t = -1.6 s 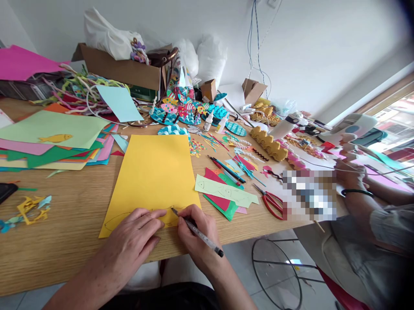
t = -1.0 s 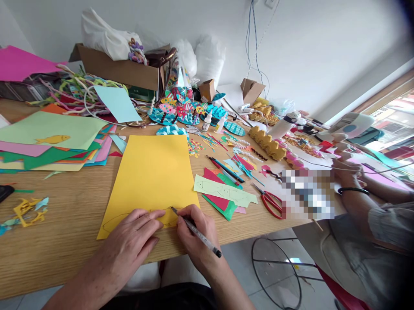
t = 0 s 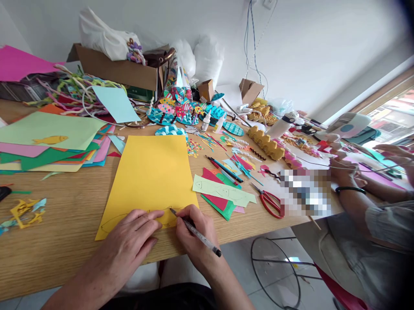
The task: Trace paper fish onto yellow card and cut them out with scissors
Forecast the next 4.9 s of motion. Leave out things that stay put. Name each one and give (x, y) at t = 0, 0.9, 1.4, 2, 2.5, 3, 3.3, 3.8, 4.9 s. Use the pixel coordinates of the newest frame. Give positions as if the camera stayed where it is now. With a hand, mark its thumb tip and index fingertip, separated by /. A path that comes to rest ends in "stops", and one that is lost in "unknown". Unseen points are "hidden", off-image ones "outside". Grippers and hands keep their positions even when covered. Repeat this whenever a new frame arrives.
clear ballpoint pen with black ends: (195, 232) (196, 231) (195, 231) (214, 236) (221, 267) (211, 246) (214, 245) (148, 261) (138, 251)
left hand: (152, 232)/(161, 231) (151, 232)/(162, 231) (152, 231)/(162, 230) (156, 233)/(163, 230) (93, 233)/(103, 221) (96, 251)/(112, 223) (93, 257)/(111, 230) (74, 246)/(100, 243) (74, 250)/(100, 246)
right hand: (182, 220)/(176, 221) (184, 220)/(178, 221) (183, 219)/(177, 220) (196, 219)/(192, 222) (204, 243)/(197, 243) (201, 229)/(194, 224) (202, 226)/(195, 222) (131, 251)/(123, 251) (122, 240)/(115, 242)

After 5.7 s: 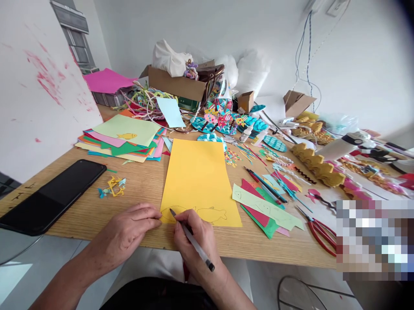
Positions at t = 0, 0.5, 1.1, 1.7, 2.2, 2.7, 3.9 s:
clear ballpoint pen with black ends: (191, 239) (189, 238) (195, 244) (195, 230) (192, 230) (195, 234) (195, 234)

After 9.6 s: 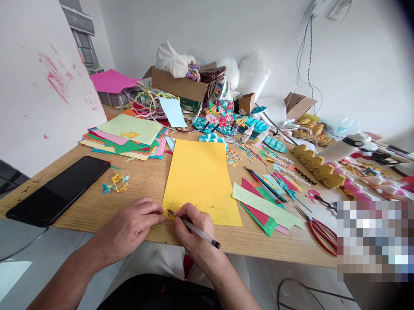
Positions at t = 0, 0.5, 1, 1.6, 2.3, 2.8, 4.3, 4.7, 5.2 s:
clear ballpoint pen with black ends: (193, 228) (193, 228) (193, 228) (192, 229) (192, 230) (192, 229) (305, 284) (316, 294) (241, 230)
left hand: (150, 216)/(169, 220) (150, 216)/(171, 220) (151, 215)/(171, 220) (150, 216)/(170, 220) (150, 216)/(169, 219) (152, 216)/(170, 220) (154, 202)/(176, 206) (189, 208)/(207, 218) (187, 229)/(207, 226)
right hand: (180, 218)/(175, 221) (180, 218)/(174, 220) (180, 218)/(174, 220) (179, 219)/(174, 220) (179, 219)/(174, 220) (178, 219)/(173, 221) (276, 252)/(272, 251) (278, 254)/(273, 255) (224, 217)/(221, 219)

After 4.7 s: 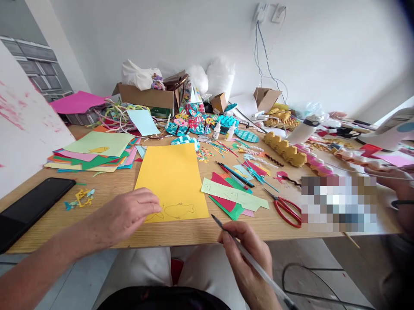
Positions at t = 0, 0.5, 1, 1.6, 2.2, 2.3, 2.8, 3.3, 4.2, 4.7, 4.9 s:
clear ballpoint pen with black ends: (252, 260) (197, 219) (192, 221) (192, 221) (194, 223) (194, 223) (194, 222) (192, 221) (192, 221) (195, 223) (194, 223)
left hand: (144, 207)/(164, 214) (150, 229)/(172, 222) (153, 227)/(172, 220) stops
right hand: (225, 233)/(221, 235) (183, 210)/(179, 213) (180, 213)/(175, 214) (180, 213)/(175, 213) (182, 215)/(178, 217) (181, 216)/(178, 219) (181, 213)/(178, 214) (180, 213)/(175, 215) (180, 212)/(175, 214) (181, 218)/(178, 221) (180, 219)/(178, 223)

